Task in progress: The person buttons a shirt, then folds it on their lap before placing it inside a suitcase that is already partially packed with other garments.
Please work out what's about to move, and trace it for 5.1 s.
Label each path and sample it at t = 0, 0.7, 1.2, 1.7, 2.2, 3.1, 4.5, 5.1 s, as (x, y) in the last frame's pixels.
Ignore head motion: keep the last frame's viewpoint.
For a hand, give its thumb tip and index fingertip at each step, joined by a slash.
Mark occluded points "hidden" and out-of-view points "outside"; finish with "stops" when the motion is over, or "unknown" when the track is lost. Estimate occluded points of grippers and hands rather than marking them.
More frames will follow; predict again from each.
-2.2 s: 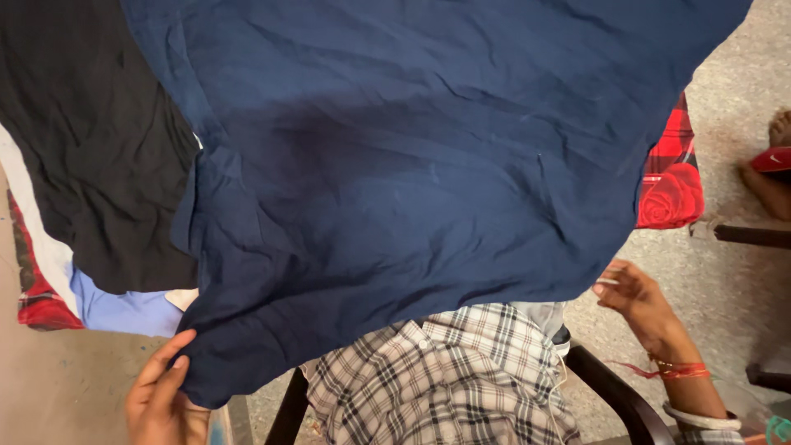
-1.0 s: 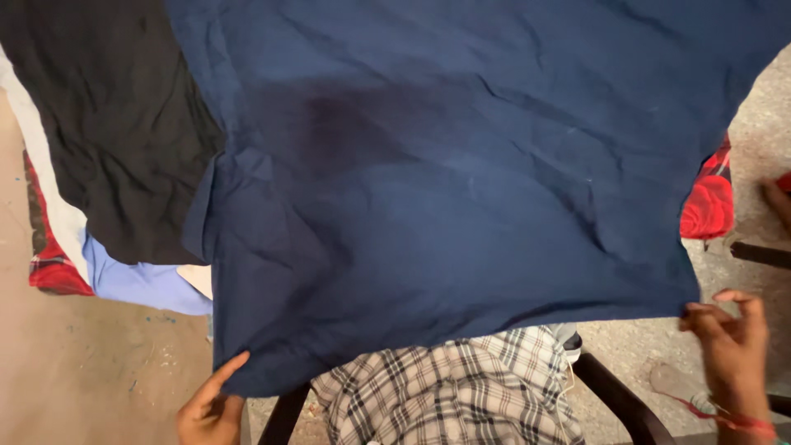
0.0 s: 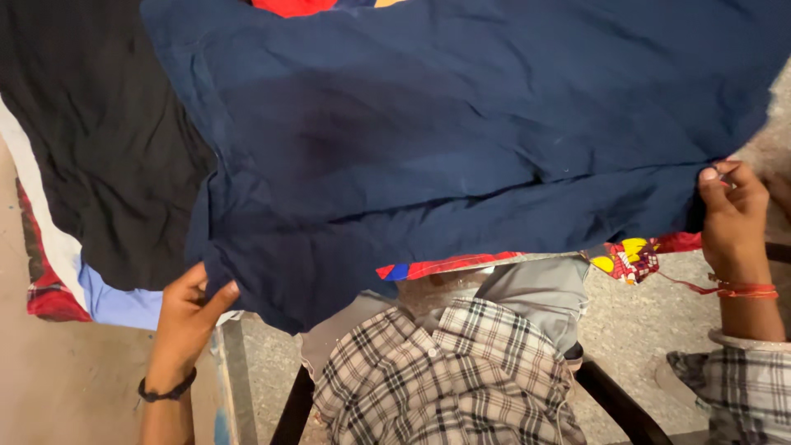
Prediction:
navy blue shirt: (463, 130) (444, 152) (449, 155) (451, 159) stops
left hand: (236, 280)/(237, 257) (221, 293)/(224, 265) (221, 267)/(202, 281) (315, 362)/(293, 339) (274, 315)/(261, 305) (232, 208)/(199, 171) (258, 263)/(219, 237) (264, 317)/(234, 296)
right hand: (702, 177)/(703, 183) (658, 213)/(662, 215) (663, 195)/(681, 188) (522, 254)/(523, 247) (408, 344)/(399, 312) (356, 338)/(337, 340) (551, 163)/(541, 141) (686, 209)/(719, 193)

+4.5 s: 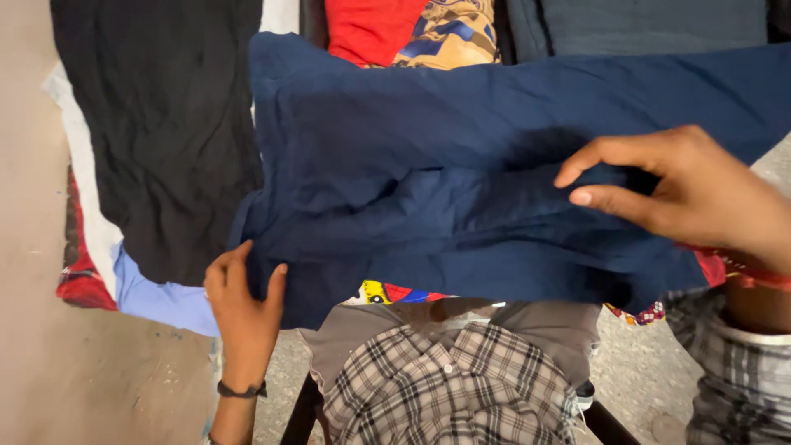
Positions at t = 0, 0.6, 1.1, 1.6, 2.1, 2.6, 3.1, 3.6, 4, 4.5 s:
left hand: (281, 269)/(248, 241) (278, 324)/(252, 301) (236, 264)/(223, 246) (255, 292)/(236, 285) (310, 235)/(288, 211) (259, 221)/(252, 216) (185, 124)/(153, 99) (205, 287)/(201, 280) (205, 287)/(194, 274) (298, 276)/(283, 241)
right hand: (577, 197)/(568, 176) (700, 253)/(733, 240) (687, 268)/(710, 253) (656, 245)/(676, 234) (316, 222)/(300, 181) (374, 199)/(364, 172) (368, 337)/(321, 301) (657, 257)/(668, 238) (674, 265)/(693, 254) (584, 285)/(594, 244)

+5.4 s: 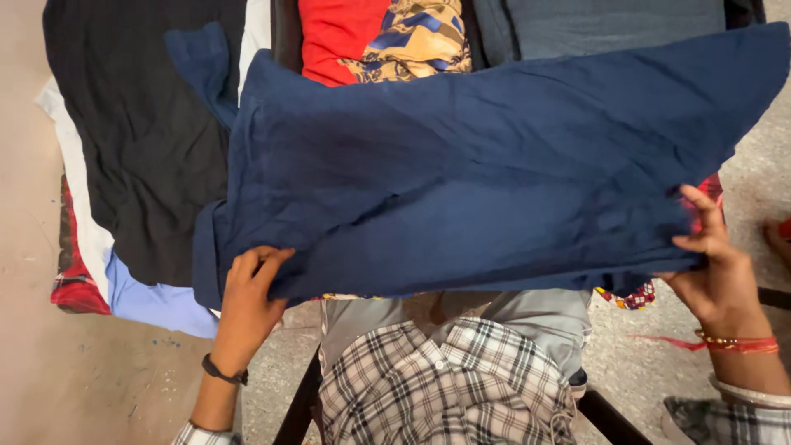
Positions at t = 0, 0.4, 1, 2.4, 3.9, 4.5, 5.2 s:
navy blue shirt: (460, 183) (457, 186) (459, 193) (465, 186) (446, 187) (450, 193) (448, 196)
left hand: (278, 297)/(289, 250) (282, 305)/(297, 260) (362, 253)/(352, 237) (294, 274)/(294, 261) (245, 325)/(244, 307) (222, 329)/(225, 317) (336, 275)/(328, 266)
right hand: (683, 244)/(683, 188) (640, 247)/(647, 231) (671, 252)/(699, 258) (720, 158)/(710, 165) (626, 276)/(633, 268) (675, 259)/(680, 265) (595, 208)/(609, 189)

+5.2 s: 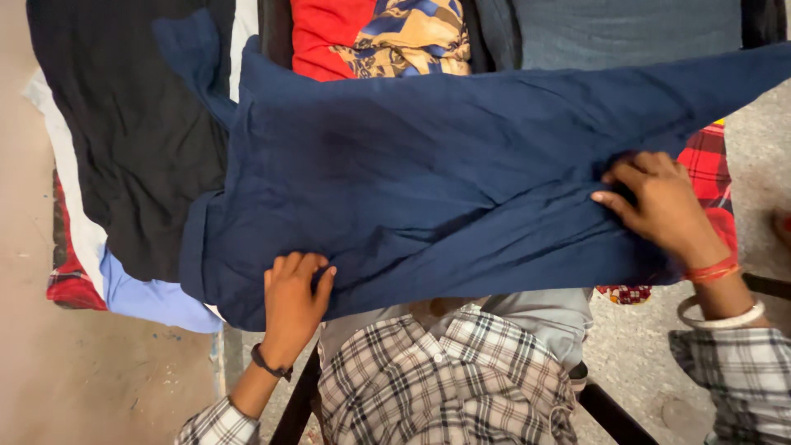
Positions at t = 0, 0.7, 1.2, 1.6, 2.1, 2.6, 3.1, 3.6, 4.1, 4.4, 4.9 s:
navy blue shirt: (447, 188) (447, 196) (449, 189) (436, 187) (436, 187) (439, 190) (435, 198) (438, 198) (439, 197) (440, 196) (452, 194)
left hand: (334, 270)/(326, 262) (311, 264)/(309, 261) (321, 251)/(309, 247) (321, 245)/(308, 255) (318, 244)/(305, 256) (323, 247)/(312, 248) (454, 297)/(465, 271) (437, 293)/(439, 280) (428, 286)/(432, 257) (410, 263)/(410, 232) (457, 97)/(469, 57)
right hand: (597, 197)/(611, 178) (693, 341)/(677, 313) (633, 223)/(640, 197) (648, 175)/(670, 172) (640, 241)/(639, 229) (646, 196)/(654, 186) (636, 179)/(654, 169) (718, 153)/(713, 160) (634, 210)/(646, 189) (612, 204)/(626, 174) (620, 113)/(638, 88)

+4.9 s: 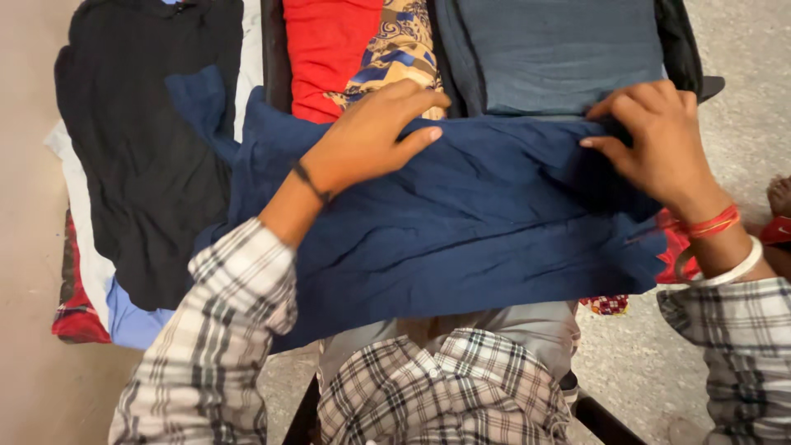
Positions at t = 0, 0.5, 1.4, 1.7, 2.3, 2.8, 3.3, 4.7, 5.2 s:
navy blue shirt: (439, 222) (440, 223) (436, 245) (436, 232) (433, 261) (418, 268) (424, 266) (427, 259) (417, 261)
left hand: (436, 136)/(444, 102) (438, 154)/(423, 133) (245, 244)/(241, 203) (209, 194)/(196, 159) (229, 346)/(230, 306) (230, 389)/(189, 362) (230, 301)/(215, 293) (250, 215)/(213, 184) (333, 330)/(321, 332)
right hand: (586, 143)/(599, 121) (625, 132)/(624, 115) (713, 149)/(695, 141) (727, 144)/(702, 137) (676, 253)/(656, 230) (636, 285)/(621, 260) (654, 238)/(663, 224) (619, 189)/(637, 155) (621, 247)/(644, 229)

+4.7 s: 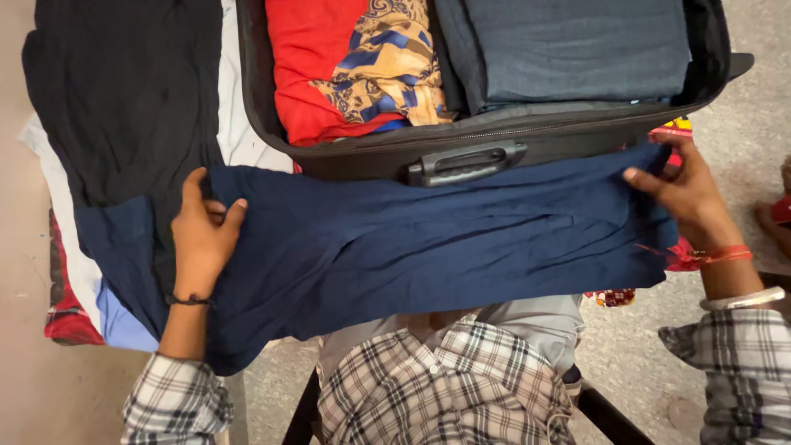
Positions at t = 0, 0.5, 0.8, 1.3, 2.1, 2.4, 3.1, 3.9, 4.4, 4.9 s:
left hand: (243, 205)/(204, 173) (331, 323)/(318, 325) (283, 332)/(291, 332) (271, 349)/(254, 335) (255, 222)/(236, 208) (249, 193)/(214, 176) (245, 201)/(225, 192) (243, 198)/(230, 178) (348, 231)/(339, 194) (163, 253)/(124, 251)
right hand: (630, 175)/(651, 139) (630, 237)/(655, 218) (654, 267)/(686, 251) (685, 285)/(701, 268) (583, 243)/(608, 204) (617, 218)/(621, 196) (628, 187)/(622, 178) (615, 159)/(617, 154) (521, 233)/(513, 195) (557, 223)/(558, 185)

